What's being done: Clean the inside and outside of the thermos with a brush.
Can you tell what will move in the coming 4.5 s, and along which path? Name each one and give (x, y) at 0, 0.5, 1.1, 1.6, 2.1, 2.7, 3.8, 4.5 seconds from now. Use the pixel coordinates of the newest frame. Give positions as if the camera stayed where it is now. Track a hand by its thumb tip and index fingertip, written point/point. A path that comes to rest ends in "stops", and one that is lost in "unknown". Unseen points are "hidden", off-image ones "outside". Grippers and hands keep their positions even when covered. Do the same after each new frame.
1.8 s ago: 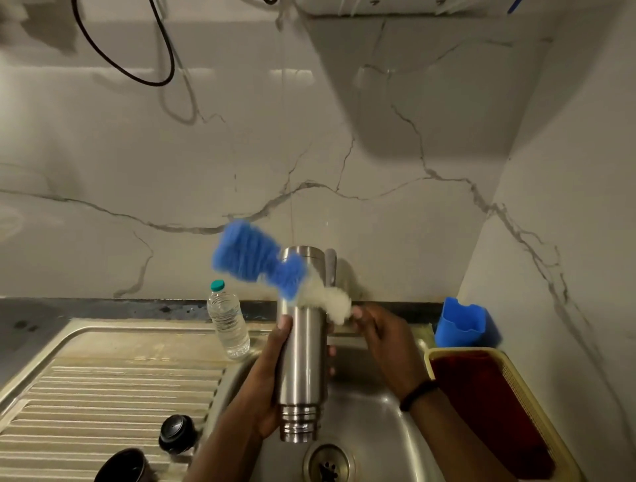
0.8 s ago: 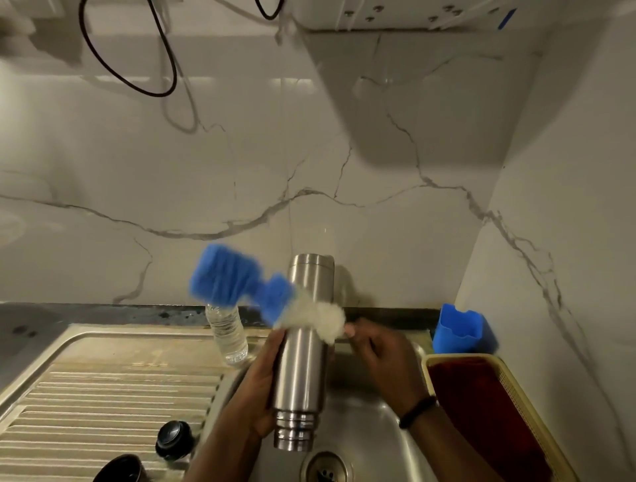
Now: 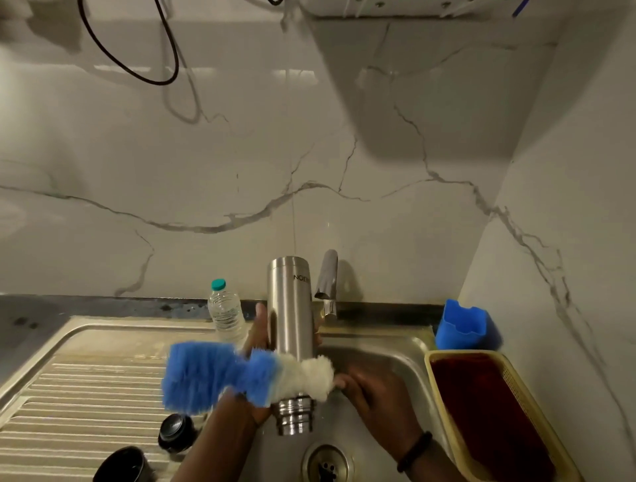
stainless steel thermos: (292, 343) (307, 360) (301, 365) (295, 361) (278, 358) (278, 354) (294, 368) (301, 360)
blue and white bottle brush: (303, 378) (314, 297) (306, 280) (309, 295) (293, 363) (296, 369) (321, 298) (299, 318)
left hand: (255, 360)/(265, 350) (281, 322)/(318, 333) (277, 313)/(317, 327) (291, 309)/(305, 323) (275, 334)/(305, 335) (261, 347)/(263, 359) (323, 331)/(304, 309) (343, 371)/(310, 344)
right hand: (340, 373)/(338, 386) (349, 312)/(343, 323) (338, 292)/(342, 313) (344, 307)/(338, 322) (327, 353)/(324, 362) (330, 363)/(330, 372) (351, 312)/(346, 326) (320, 330)/(329, 313)

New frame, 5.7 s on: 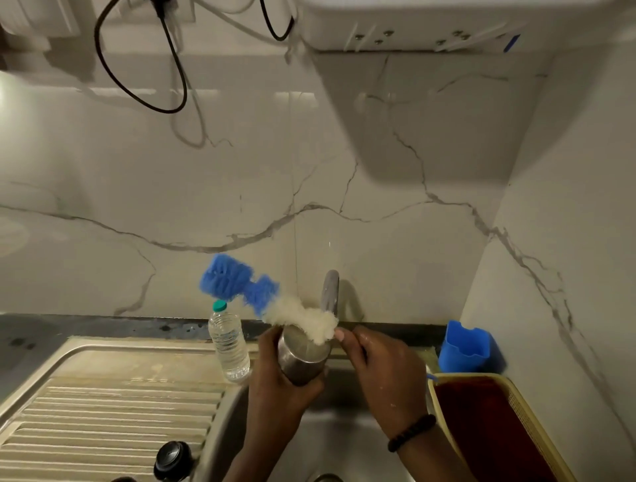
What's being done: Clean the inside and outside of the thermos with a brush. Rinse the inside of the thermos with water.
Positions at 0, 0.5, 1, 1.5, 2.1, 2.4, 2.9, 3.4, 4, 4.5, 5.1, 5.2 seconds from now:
stainless steel thermos: (302, 362) (301, 373) (306, 368) (305, 375) (303, 389) (313, 407) (356, 394) (334, 385) (317, 388) (310, 367) (308, 371) (311, 372)
blue and white bottle brush: (309, 320) (315, 327) (308, 339) (301, 326) (305, 342) (385, 316) (516, 322) (487, 318) (481, 312) stops
left hand: (326, 378)/(292, 333) (320, 393)/(296, 345) (328, 385)/(300, 341) (326, 396)/(300, 337) (329, 407)/(300, 354) (342, 428)/(314, 373) (381, 420)/(355, 363) (360, 407)/(330, 355) (344, 404)/(312, 357) (333, 383)/(305, 339) (331, 384)/(304, 346) (335, 385)/(307, 347)
right hand: (340, 329)/(344, 351) (345, 343)/(345, 360) (348, 349)/(347, 351) (333, 336)/(332, 346) (340, 351)/(344, 365) (417, 331)/(419, 338) (568, 319)/(558, 331) (508, 303)/(503, 297) (449, 327)/(442, 318) (337, 334)/(334, 325) (329, 326)/(324, 333) (327, 324)/(322, 331)

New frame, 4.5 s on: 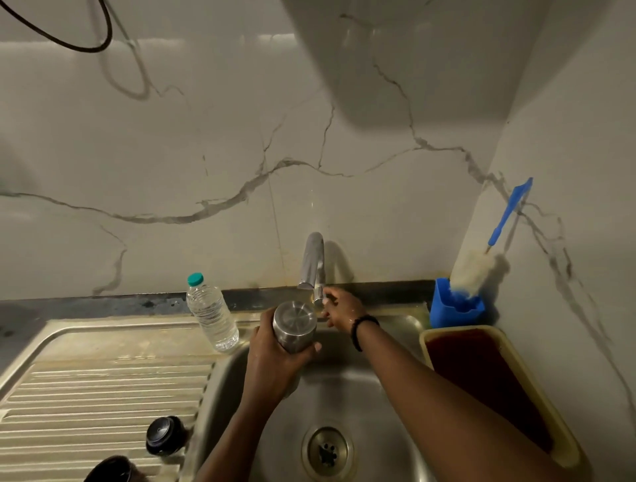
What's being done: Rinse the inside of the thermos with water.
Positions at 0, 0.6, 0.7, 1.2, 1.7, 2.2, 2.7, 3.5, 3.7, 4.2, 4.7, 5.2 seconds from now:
stainless steel thermos: (295, 336) (295, 340) (297, 341) (296, 336) (316, 333) (320, 338) (322, 339) (315, 355) (332, 360) (323, 355) (303, 344) (299, 351)
left hand: (321, 350)/(288, 308) (319, 351)/(289, 314) (322, 351)/(292, 316) (322, 345)/(294, 309) (333, 322)/(319, 303) (302, 302)/(316, 305) (346, 331)/(325, 307) (318, 332)/(307, 319) (328, 327)/(319, 316) (315, 330)/(310, 323) (301, 326)/(306, 323) (248, 329)/(265, 323)
right hand: (324, 298)/(322, 289) (316, 291)/(312, 298) (314, 289)/(310, 297) (319, 307)/(314, 292) (304, 361)/(313, 315) (303, 363)/(316, 315) (305, 366)/(312, 329) (300, 380)/(306, 334) (311, 378)/(313, 334) (306, 380)/(313, 334) (290, 357)/(300, 299) (315, 375)/(321, 345)

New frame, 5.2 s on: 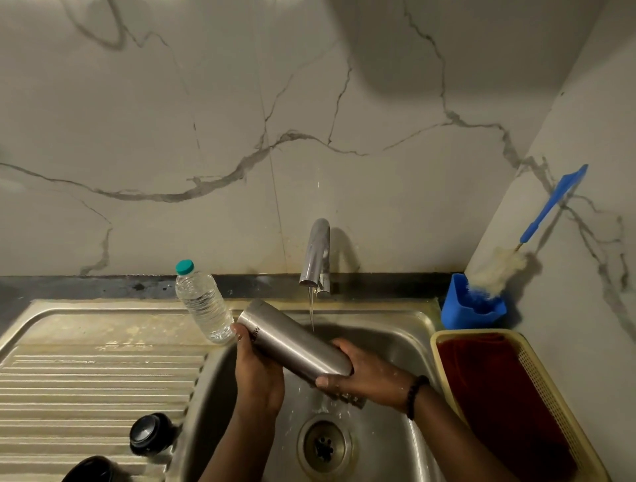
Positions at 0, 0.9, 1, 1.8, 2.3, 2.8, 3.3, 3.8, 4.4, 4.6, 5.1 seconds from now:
stainless steel thermos: (298, 350) (293, 333) (287, 333) (295, 331) (309, 336) (318, 343) (315, 347) (316, 337) (313, 342) (295, 334) (286, 336)
left hand: (242, 324)/(262, 315) (313, 324)/(297, 329) (304, 324)/(291, 326) (285, 309)/(268, 306) (307, 309)/(280, 311) (314, 321)/(292, 324) (295, 317)/(284, 319) (350, 331)/(314, 339) (306, 316)/(288, 322) (273, 308)/(268, 313) (284, 317)/(263, 316)
right hand: (316, 381)/(322, 343) (311, 372)/(318, 319) (312, 374)/(321, 318) (323, 381)/(331, 326) (326, 374)/(337, 325) (334, 386)/(343, 332) (328, 391)/(338, 337) (331, 379)/(346, 332) (325, 387)/(338, 333) (346, 352)/(345, 340) (323, 372)/(331, 337)

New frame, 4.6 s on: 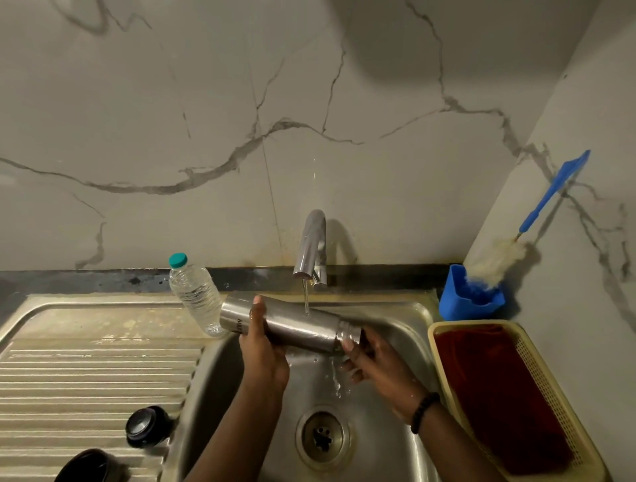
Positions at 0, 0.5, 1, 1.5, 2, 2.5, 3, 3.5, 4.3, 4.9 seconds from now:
stainless steel thermos: (291, 326) (281, 328) (316, 347) (312, 333) (296, 332) (297, 340) (272, 333) (273, 336) (296, 375) (299, 374)
left hand: (268, 301)/(264, 305) (278, 309)/(259, 308) (282, 300)/(279, 308) (320, 329)/(298, 319) (320, 312)/(300, 331) (292, 324)/(298, 328) (267, 323)/(267, 325) (266, 333)/(280, 339) (323, 380)/(305, 341) (328, 378)/(305, 349)
right hand: (342, 344)/(341, 332) (319, 365)/(327, 329) (329, 395)/(339, 343) (318, 374)/(331, 330) (334, 381)/(332, 325) (328, 344)/(336, 326) (318, 329)/(320, 308) (311, 315)/(310, 293) (297, 318)/(302, 312) (297, 312)/(306, 311)

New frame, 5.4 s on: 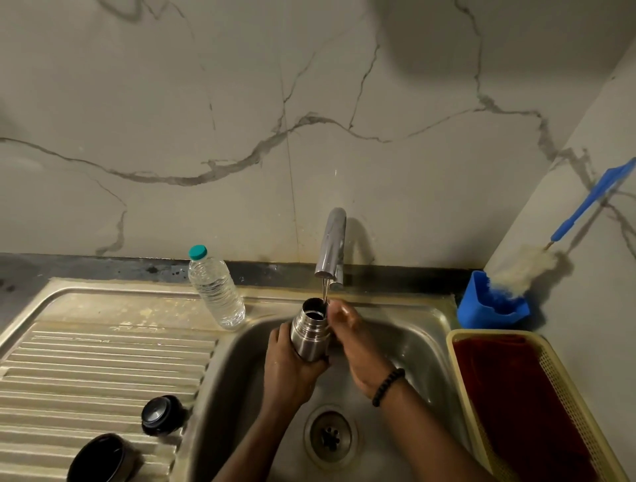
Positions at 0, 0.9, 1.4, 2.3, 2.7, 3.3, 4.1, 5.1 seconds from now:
stainless steel thermos: (310, 341) (323, 322) (325, 327) (319, 335) (320, 345) (338, 369) (340, 395) (313, 368)
left hand: (333, 363)/(304, 325) (343, 345)/(314, 306) (348, 348)/(319, 308) (343, 357)/(315, 318) (339, 386)/(305, 315) (344, 436)/(325, 349) (314, 451)/(291, 386) (311, 388)/(290, 330)
right hand: (326, 304)/(315, 305) (335, 279)/(331, 275) (332, 274)/(329, 265) (326, 326)/(331, 291) (296, 370)/(310, 313) (314, 368)/(335, 340) (324, 356)/(344, 329) (355, 392)/(351, 390)

